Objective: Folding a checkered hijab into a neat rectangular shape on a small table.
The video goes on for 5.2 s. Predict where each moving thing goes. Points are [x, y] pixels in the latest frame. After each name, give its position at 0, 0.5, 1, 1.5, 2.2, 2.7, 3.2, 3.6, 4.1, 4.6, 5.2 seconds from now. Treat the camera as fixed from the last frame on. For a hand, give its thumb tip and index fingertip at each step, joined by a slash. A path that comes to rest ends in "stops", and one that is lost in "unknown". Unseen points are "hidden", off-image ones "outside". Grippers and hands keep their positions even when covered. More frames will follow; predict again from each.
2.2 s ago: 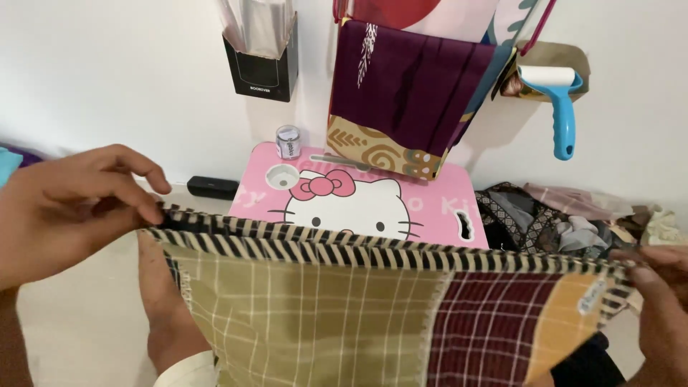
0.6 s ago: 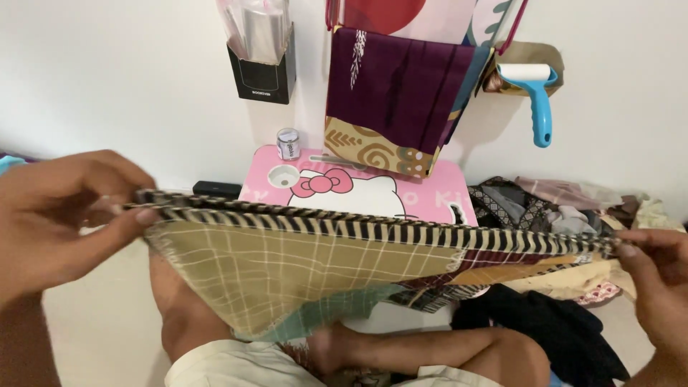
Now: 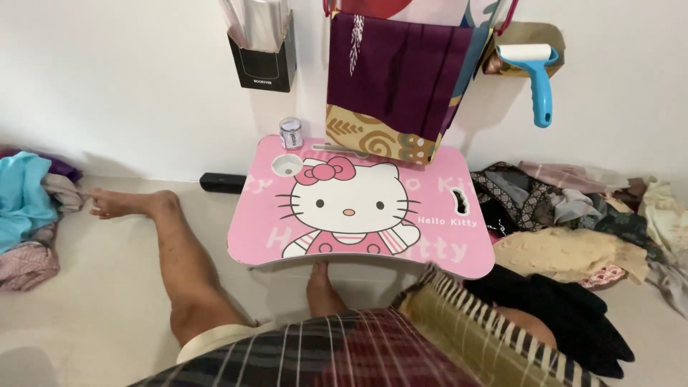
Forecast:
checkered patchwork hijab: [355, 353] [355, 282] [352, 246] [350, 240] [355, 227] [353, 237] [349, 236] [345, 229] [347, 228] [350, 226] [356, 222]
left hand: [85, 206]/[89, 211] [212, 172]/[217, 147] [266, 156]/[267, 153] [269, 146]/[269, 135] [405, 301]/[398, 299] [428, 310]/[415, 302] [425, 241]/[433, 226] [440, 204]/[434, 185] [440, 204]/[434, 183] [442, 204]/[435, 184] [446, 205]/[437, 185]

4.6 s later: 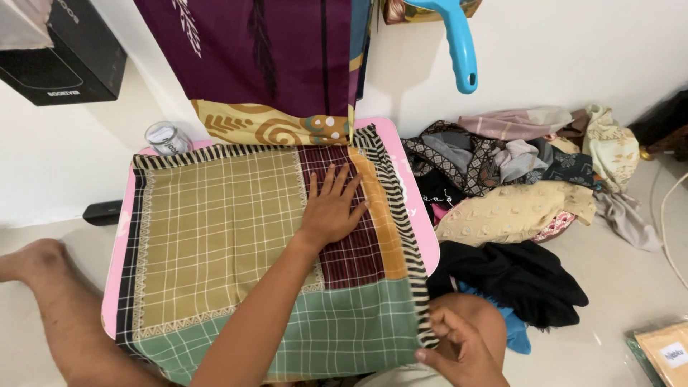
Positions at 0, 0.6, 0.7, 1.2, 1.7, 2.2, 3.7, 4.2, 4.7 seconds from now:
checkered patchwork hijab: [258, 258] [261, 255] [260, 255] [258, 257] [255, 255] [255, 260] [261, 237] [254, 237] [264, 238]
left hand: [369, 201]/[360, 173] [373, 202]/[363, 173] [372, 202]/[363, 173] [371, 201]/[363, 172] [343, 201]/[358, 173] [355, 213]/[361, 176] [370, 144]/[370, 142] [377, 115]/[377, 119] [378, 152]/[388, 136]
right hand: [415, 350]/[425, 333] [390, 346]/[411, 349] [394, 360]/[411, 357] [362, 386]/[354, 356] [255, 338]/[259, 315] [397, 335]/[407, 331] unknown

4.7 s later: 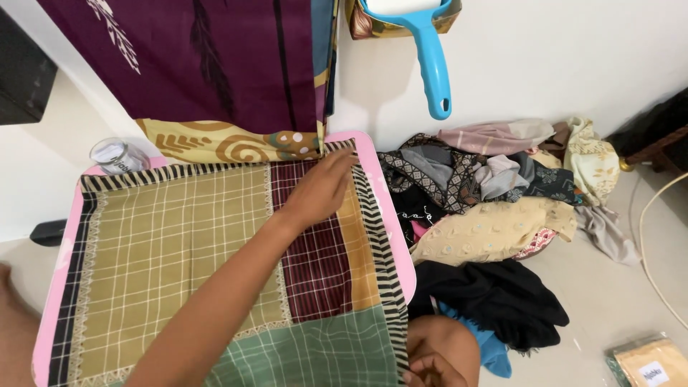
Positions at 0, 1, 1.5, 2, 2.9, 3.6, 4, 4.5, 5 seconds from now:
checkered patchwork hijab: [220, 274] [235, 291] [238, 290] [232, 298] [239, 284] [243, 288] [242, 314] [233, 289] [215, 286]
left hand: [348, 177]/[358, 159] [96, 312]/[72, 288] [41, 334]/[20, 318] [164, 291]/[132, 259] [125, 252]/[99, 224] outside outside [35, 329]/[47, 317] [46, 321]/[21, 302]
right hand: [403, 375]/[412, 371] [410, 298]/[423, 299] [408, 307]/[415, 312] [319, 280]/[339, 236] [324, 218]/[340, 181] [384, 314]/[392, 294] [387, 350]/[398, 321] [398, 262]/[397, 250] [376, 268]/[376, 259]

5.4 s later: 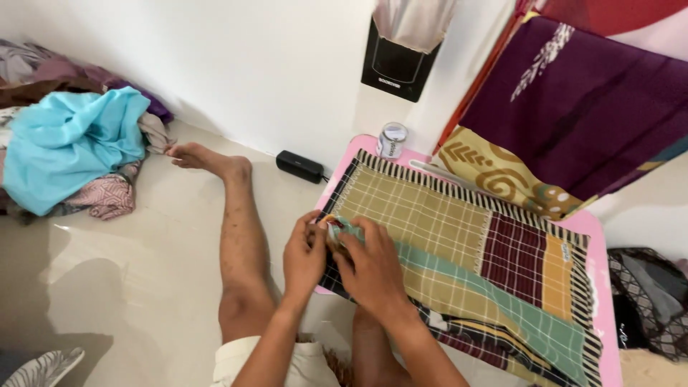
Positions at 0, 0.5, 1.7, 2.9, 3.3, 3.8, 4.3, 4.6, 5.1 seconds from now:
checkered patchwork hijab: [451, 274] [443, 268] [449, 280] [451, 285] [448, 281] [445, 275] [445, 276] [451, 274] [433, 318]
left hand: [323, 224]/[319, 213] [315, 226]/[322, 217] [309, 225]/[319, 214] [311, 228]/[310, 216] [342, 253]/[329, 230] [311, 243]/[315, 231] [308, 239]/[316, 226] [300, 240]/[318, 223] [241, 334]/[264, 325]
right hand: [337, 250]/[341, 236] [354, 228]/[359, 232] [340, 235]/[356, 248] [343, 237]/[340, 215] [371, 286]/[367, 250] [554, 379]/[566, 347] [549, 384]/[557, 350] [594, 380]/[579, 355] outside

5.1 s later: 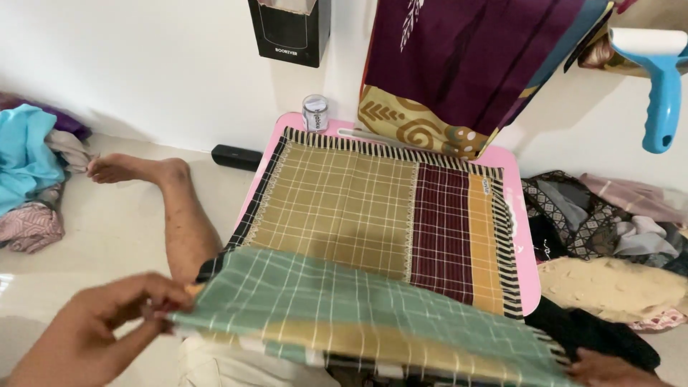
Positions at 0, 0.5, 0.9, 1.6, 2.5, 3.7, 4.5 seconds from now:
checkered patchwork hijab: [371, 269] [373, 253] [377, 227] [383, 219] [384, 215] [376, 207] [375, 219]
left hand: [172, 319]/[196, 307] [303, 227]/[294, 195] [317, 182]/[307, 159] [316, 187]/[313, 155] [244, 242]/[243, 254] [226, 257]/[219, 257] [286, 230]/[270, 193]
right hand: outside/[573, 376] [457, 257]/[463, 225] [448, 210]/[455, 183] [444, 210]/[454, 181] [294, 194]/[288, 173] [255, 199]/[251, 170] [434, 241]/[450, 211]

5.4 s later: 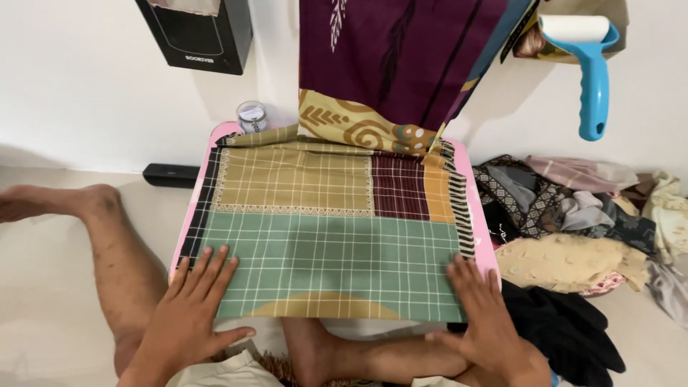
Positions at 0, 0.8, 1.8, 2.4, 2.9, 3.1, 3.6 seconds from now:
checkered patchwork hijab: [333, 231] [340, 254] [337, 222] [338, 234] [336, 229] [338, 230] [343, 231]
left hand: [254, 331]/[233, 258] [176, 341]/[205, 309] [203, 240]/[190, 209] [210, 237]/[213, 226] [204, 229]/[206, 214] [205, 248]/[188, 221] [189, 260]/[171, 243]
right hand: [427, 335]/[448, 264] [504, 346]/[482, 321] [472, 259]/[470, 235] [465, 256]/[460, 242] [467, 248]/[464, 231] [473, 264]/[476, 245] [485, 274]/[485, 266]

